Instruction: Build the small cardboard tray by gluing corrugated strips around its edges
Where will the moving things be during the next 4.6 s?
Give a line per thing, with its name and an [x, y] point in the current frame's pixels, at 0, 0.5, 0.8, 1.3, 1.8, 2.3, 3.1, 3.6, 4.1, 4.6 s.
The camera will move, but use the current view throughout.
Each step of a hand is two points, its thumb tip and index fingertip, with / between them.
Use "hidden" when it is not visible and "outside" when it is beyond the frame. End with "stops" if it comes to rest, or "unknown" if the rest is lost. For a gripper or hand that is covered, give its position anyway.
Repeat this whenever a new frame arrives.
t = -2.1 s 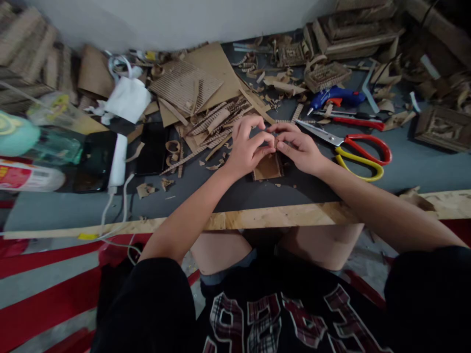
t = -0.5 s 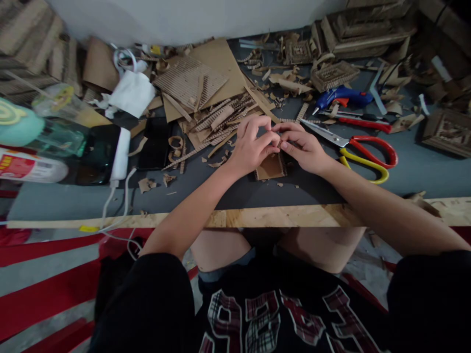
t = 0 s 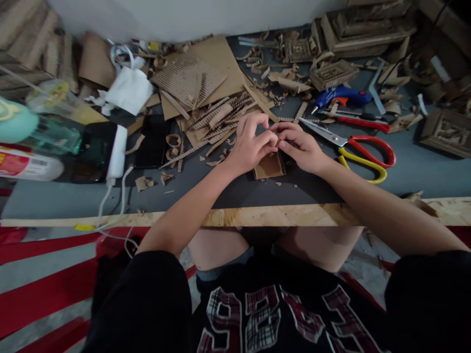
short corrugated cardboard strip: hidden hidden hidden [273, 129] [266, 140] [266, 141] [266, 141] [267, 145] stops
left hand: [281, 150]/[270, 144] [278, 154]/[271, 150] [216, 49]/[240, 25] [268, 132]/[269, 131] [258, 140]/[260, 135] [257, 143]/[261, 138] [258, 144]/[258, 142] [259, 147]/[262, 145] [255, 145]/[260, 143] [260, 152]/[264, 146]
right hand: [278, 144]/[274, 149] [292, 124]/[285, 128] [298, 120]/[289, 124] [278, 135]/[273, 131] [279, 138]/[269, 139] [277, 143]/[270, 144] [280, 139]/[271, 139] [280, 141]/[271, 140] [283, 140]/[274, 139] [284, 139]/[273, 137]

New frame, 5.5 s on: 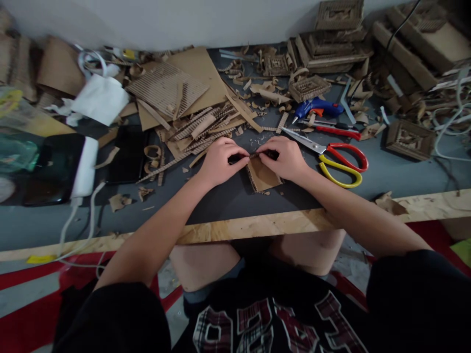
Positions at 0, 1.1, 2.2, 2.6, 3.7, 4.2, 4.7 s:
short corrugated cardboard strip: [254, 155] [255, 154] [261, 148] [257, 148] [252, 156] [259, 161] [260, 164]
scissors with red and yellow handles: [324, 152] [324, 152] [324, 152] [324, 152] [341, 164] [325, 168] [304, 173]
left hand: [248, 158]/[249, 157] [248, 157]/[248, 158] [250, 150]/[248, 142] [253, 147]/[255, 140] [262, 151]/[256, 150] [269, 145]/[265, 151] [272, 152]/[266, 153]
right hand: [262, 155]/[255, 155] [266, 153]/[259, 153] [265, 151]/[258, 148] [261, 151]/[258, 157] [332, 179]/[354, 177] unknown

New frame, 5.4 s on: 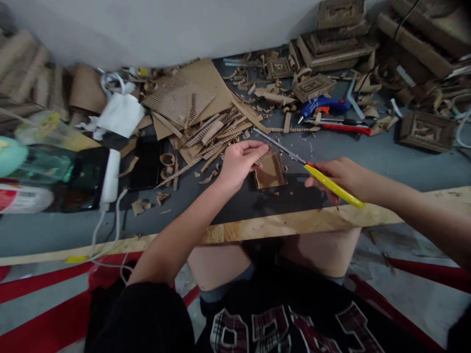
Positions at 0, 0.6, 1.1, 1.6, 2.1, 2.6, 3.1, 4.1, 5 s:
short corrugated cardboard strip: [261, 159] [271, 157] [268, 154] [267, 155] [268, 153] [269, 152] [269, 152] [269, 151] [265, 153]
scissors with red and yellow handles: [305, 165] [329, 152] stops
left hand: [272, 145]/[270, 148] [269, 158]/[273, 156] [265, 154]/[269, 153] [262, 160]/[262, 152] [261, 155]/[262, 156] [260, 152]/[263, 153] [258, 152]/[260, 154] [267, 151]/[261, 135] [269, 154]/[264, 152]
right hand: [302, 183]/[313, 186] [338, 158]/[353, 143] [310, 152]/[309, 149] [276, 155]/[271, 154] [280, 154]/[276, 154] [280, 154]/[275, 154] [281, 153]/[273, 150] [276, 151]/[275, 153] [351, 173]/[348, 161]

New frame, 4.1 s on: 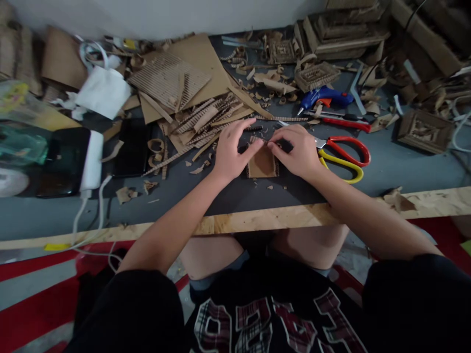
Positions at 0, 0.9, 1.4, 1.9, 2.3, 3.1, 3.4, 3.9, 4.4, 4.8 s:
short corrugated cardboard strip: [263, 142] [259, 144] [252, 140] [249, 137] [253, 142] [255, 147] [255, 147] [254, 146] [253, 146] [242, 145]
scissors with red and yellow handles: [323, 146] [324, 147] [307, 162] [362, 127] [306, 162] [287, 174] [284, 173] [285, 168] [285, 161] [315, 146]
left hand: [261, 141]/[256, 124] [264, 145]/[259, 143] [262, 142]/[255, 138] [256, 135]/[252, 133] [260, 136]/[254, 142] [259, 143]/[257, 150] [259, 143]/[258, 149] [259, 143]/[256, 149] [253, 139]/[250, 146] [244, 133]/[238, 137]
right hand: [271, 143]/[270, 145] [345, 170]/[343, 157] [318, 197]/[315, 168] [318, 179]/[335, 167] [318, 189]/[304, 185] [300, 195]/[304, 198] [295, 190]/[311, 199] [288, 190]/[318, 198] [292, 174]/[314, 190] [316, 161]/[331, 149]

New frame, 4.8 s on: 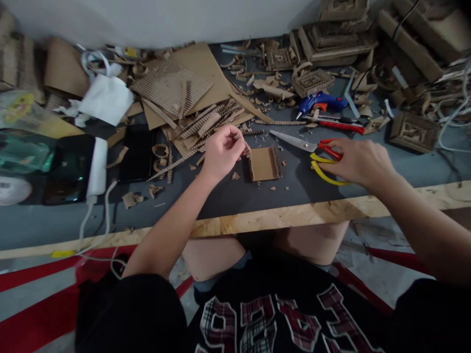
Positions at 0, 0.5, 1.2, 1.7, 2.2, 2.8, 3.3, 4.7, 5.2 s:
blue hot glue gun: [320, 102] [321, 102] [359, 48] [289, 112] [292, 110] [277, 116] [278, 119] [288, 116] [294, 114]
left hand: [247, 138]/[241, 142] [242, 151]/[244, 145] [238, 165]/[240, 164] [257, 173]/[255, 164] stops
right hand: [314, 162]/[328, 151] [333, 112]/[342, 94] [345, 66]/[380, 69] [285, 124]/[295, 104] [280, 124]/[289, 100] [281, 126]/[281, 113] [283, 127]/[282, 116] [288, 126]/[290, 116] [292, 123]/[299, 119]

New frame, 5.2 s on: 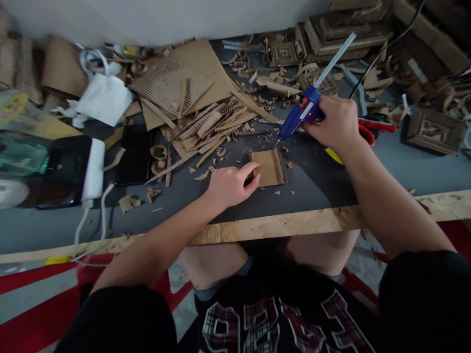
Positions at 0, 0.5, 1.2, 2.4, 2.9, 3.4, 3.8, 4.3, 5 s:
blue hot glue gun: [302, 112] [298, 114] [300, 113] [286, 117] [285, 118] [291, 117] [293, 116] [323, 86] [313, 106]
left hand: [258, 174]/[257, 166] [258, 174]/[257, 166] [257, 174]/[257, 166] [257, 174]/[258, 165] [258, 173]/[257, 165] [258, 174]/[258, 166] [258, 174]/[258, 166] [258, 174]/[257, 166] [241, 147]/[245, 137]
right hand: [299, 121]/[307, 117] [301, 124]/[306, 120] [307, 125]/[318, 118] [289, 127]/[289, 116] [290, 127]/[285, 113] [296, 126]/[292, 114] [296, 125]/[294, 116] [315, 108]/[337, 65] [298, 115]/[299, 99]

